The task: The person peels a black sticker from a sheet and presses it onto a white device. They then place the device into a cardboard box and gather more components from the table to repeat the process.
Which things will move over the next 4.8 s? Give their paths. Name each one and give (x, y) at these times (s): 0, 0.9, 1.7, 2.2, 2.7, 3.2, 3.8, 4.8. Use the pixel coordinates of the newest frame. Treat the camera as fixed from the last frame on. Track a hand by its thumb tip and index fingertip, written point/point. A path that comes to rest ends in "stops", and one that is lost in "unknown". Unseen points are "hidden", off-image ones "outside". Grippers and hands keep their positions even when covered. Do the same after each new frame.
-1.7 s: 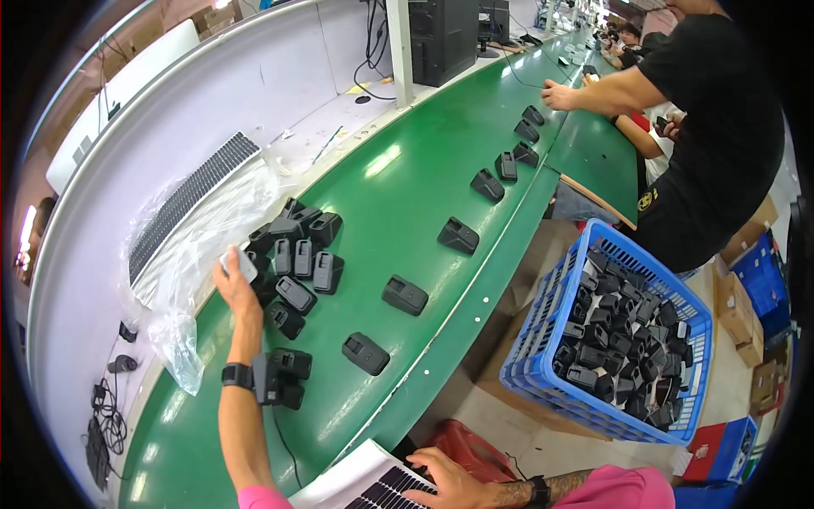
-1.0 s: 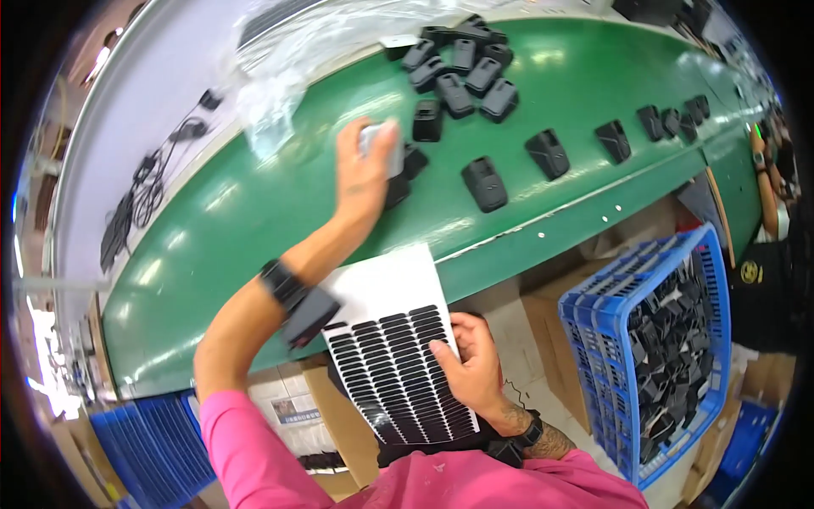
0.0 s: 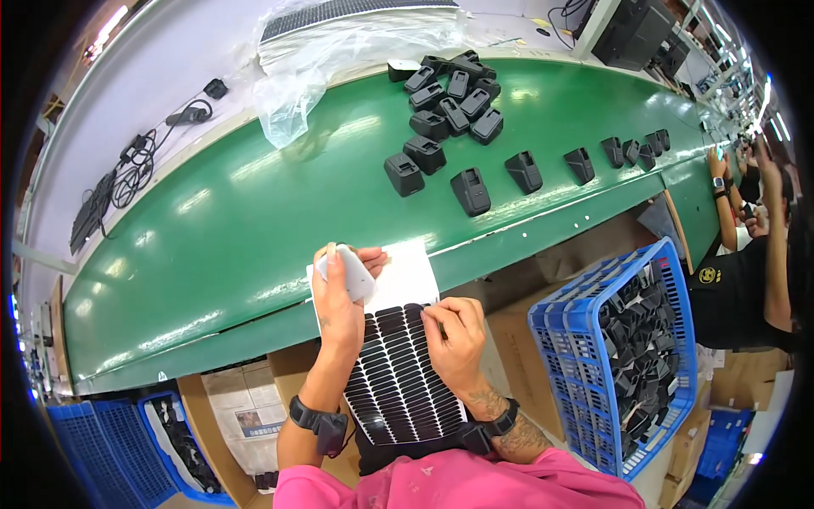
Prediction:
black charger with white base: (346, 272) (403, 380) (418, 387) (424, 392) (424, 391) (427, 388) (424, 380) (352, 402)
black oblong sticker: (413, 307) (443, 367) (423, 371) (430, 382) (429, 382) (430, 379) (426, 364) hidden
left hand: (332, 250)/(354, 249) (375, 386)/(411, 330) (424, 392)/(424, 345) (432, 399)/(434, 354) (434, 399)/(437, 355) (437, 397)/(435, 356) (431, 385)/(428, 345) (310, 394)/(346, 359)
right hand: (430, 314)/(434, 307) (462, 374)/(463, 361) (445, 376)/(451, 367) (455, 386)/(457, 375) (454, 385)/(456, 374) (450, 381)/(456, 373) (463, 358)/(482, 354) (386, 405)/(395, 383)

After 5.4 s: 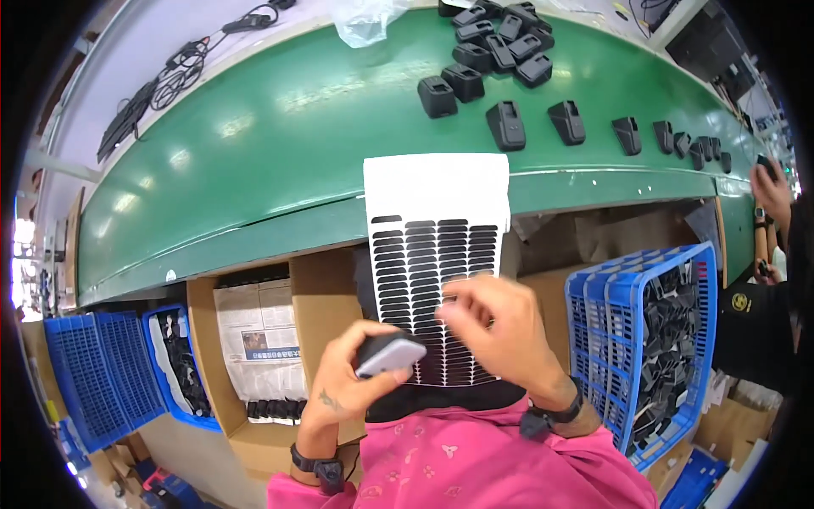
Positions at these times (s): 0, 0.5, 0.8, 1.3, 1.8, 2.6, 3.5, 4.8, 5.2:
black charger with white base: (389, 355) (359, 283) (360, 283) (383, 316) (420, 317) (451, 347) (429, 321) (425, 327) (406, 334)
black oblong sticker: (387, 219) (386, 223) (387, 224) hidden hidden (443, 332) (436, 313) hidden (367, 342)
left hand: (408, 375)/(397, 336) (381, 294)/(376, 264) (383, 295)/(372, 256) (412, 342)/(405, 278) (437, 334)/(422, 272) (462, 355)/(449, 294) (452, 328)/(431, 284) (445, 339)/(433, 294) (377, 357)/(382, 307)
right hand: (440, 319)/(445, 300) (399, 235)/(400, 227) (405, 235)/(413, 231) (435, 277)/(440, 262) (518, 285)/(513, 289) (480, 332)/(484, 331) (452, 309)/(456, 308) (422, 321)/(462, 314) (551, 253)/(541, 278)

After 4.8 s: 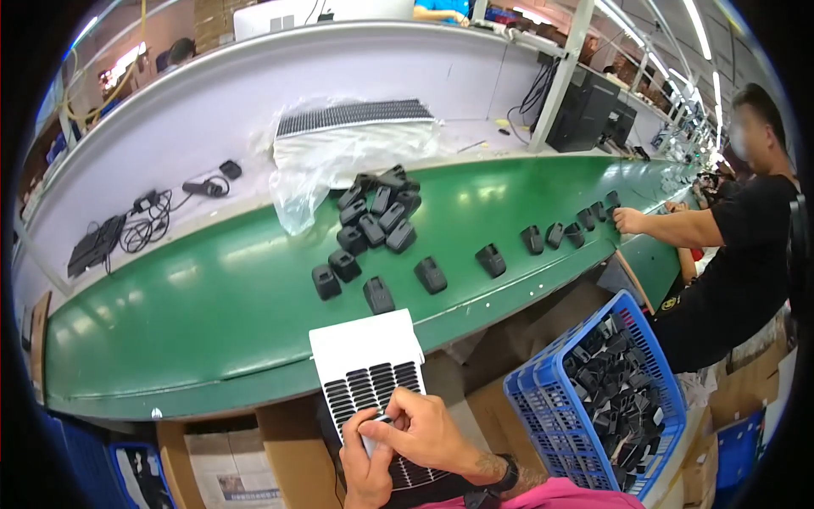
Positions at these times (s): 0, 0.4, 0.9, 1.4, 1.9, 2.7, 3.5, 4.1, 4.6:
black charger with white base: (375, 435) (363, 444) outside outside outside outside hidden hidden hidden
black charger with white base: (379, 295) (379, 295) (379, 295) (379, 295) (379, 295) (379, 295) (379, 295) (388, 332) (330, 349)
left hand: (389, 438)/(374, 411) (344, 462)/(341, 428) outside outside outside outside (303, 400)/(303, 399) (368, 359)/(349, 318) (333, 337)/(329, 319)
right hand: (368, 426)/(397, 419) (455, 363)/(455, 383) (484, 267)/(477, 275) (498, 261)/(492, 269) (494, 266)/(487, 277) (489, 269)/(483, 279) (391, 306)/(407, 310) (413, 321)/(375, 322) (406, 353)/(405, 342)

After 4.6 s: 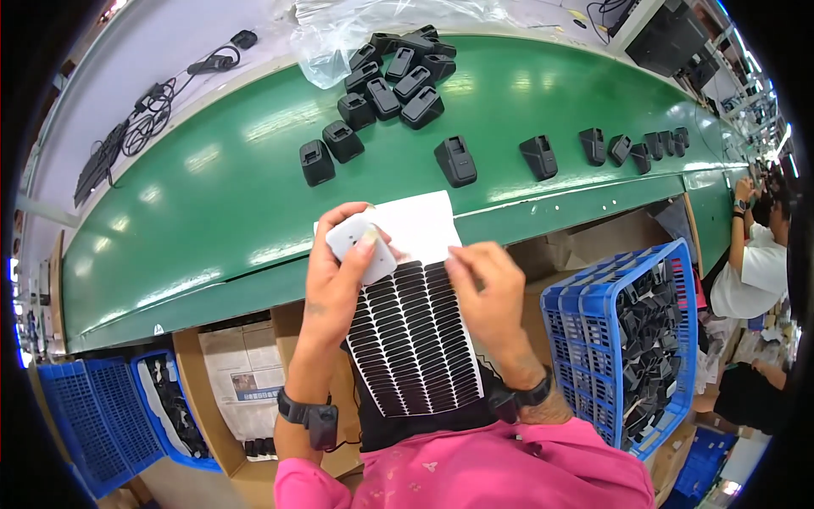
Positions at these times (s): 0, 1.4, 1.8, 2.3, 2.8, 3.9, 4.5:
black charger with white base: (361, 248) (434, 334) (437, 332) (439, 331) (446, 328) (385, 350) (317, 251)
left hand: (368, 235)/(364, 208) (451, 347)/(443, 294) (457, 343)/(447, 292) (459, 342)/(449, 292) (464, 336)/(454, 289) (397, 363)/(385, 307) (326, 247)/(341, 236)
right hand: (460, 259)/(461, 245) (470, 325)/(469, 316) (472, 323)/(472, 316) (471, 322)/(470, 313) (471, 318)/(474, 311) (410, 320)/(405, 310) (373, 287)/(382, 285)

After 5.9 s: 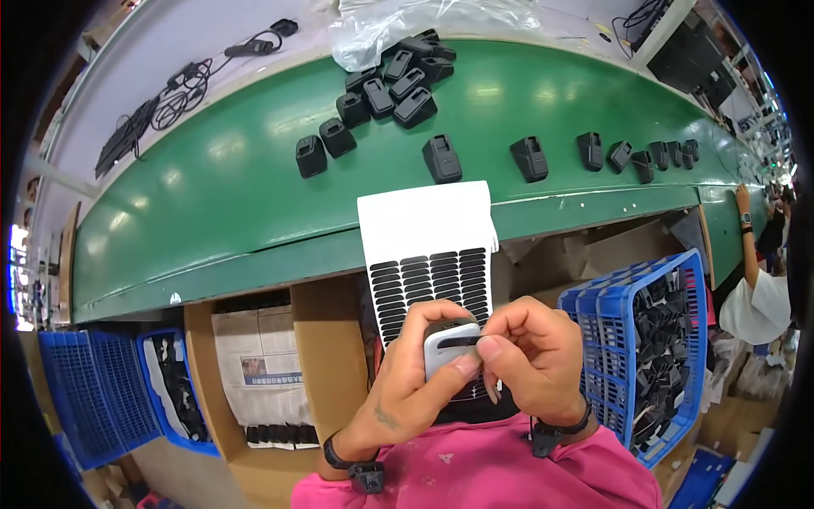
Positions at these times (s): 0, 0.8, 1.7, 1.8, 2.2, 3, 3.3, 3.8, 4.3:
black charger with white base: (452, 351) (461, 353) (456, 341) (457, 344) (394, 345) (251, 433) (312, 414) (317, 406) hidden
left hand: (473, 357)/(461, 313) (481, 360)/(464, 318) (473, 346)/(457, 310) (474, 346)/(464, 314) (408, 331)/(412, 323) (259, 430)/(244, 430) (320, 416)/(309, 411) (325, 412)/(314, 404) (301, 411)/(291, 410)
right hand: (487, 338)/(489, 337) (489, 345)/(494, 342) (497, 317)/(505, 322) (502, 311)/(502, 319) (481, 298)/(480, 306) (582, 172)/(577, 181) (595, 173)/(593, 181) (618, 176)/(605, 177) (568, 201)/(583, 222)

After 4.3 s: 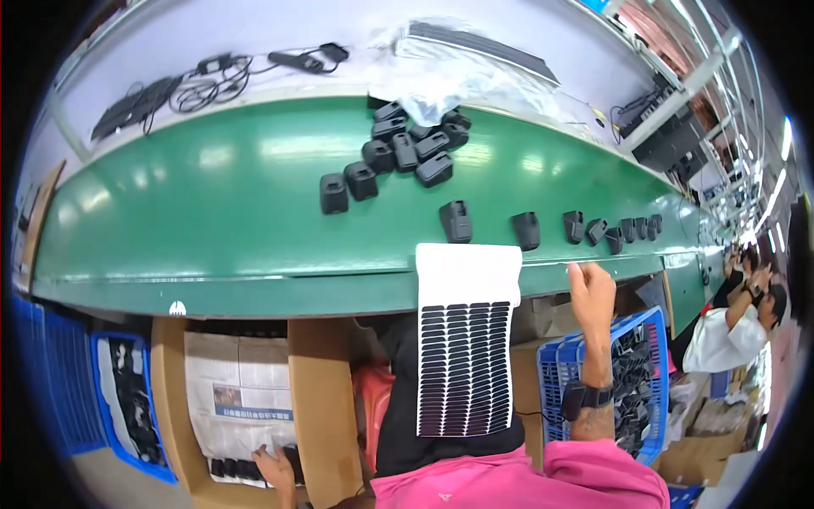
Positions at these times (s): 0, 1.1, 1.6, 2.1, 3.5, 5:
black charger with white base: (333, 193) (312, 170) (337, 171) (364, 174) (434, 271) (491, 388)
black charger with white base: (379, 99) (379, 99) (358, 99) (368, 108) (397, 171) (397, 171)
black charger with white base: (455, 221) (399, 182) hidden hidden (446, 180) (446, 180)
white sheet of black stickers: (466, 338) (466, 338) (466, 338) (466, 338) (460, 333) (473, 315)
left hand: (279, 449)/(268, 447) (335, 162)/(331, 159) (372, 165)/(363, 156) (396, 169)/(384, 164) (456, 256)/(449, 246) (517, 383)/(517, 344)
right hand: (573, 267)/(581, 283) (383, 139)/(393, 122) (364, 116)/(367, 92) (374, 110)/(381, 97) (502, 312)/(508, 294) (535, 367)/(532, 363)

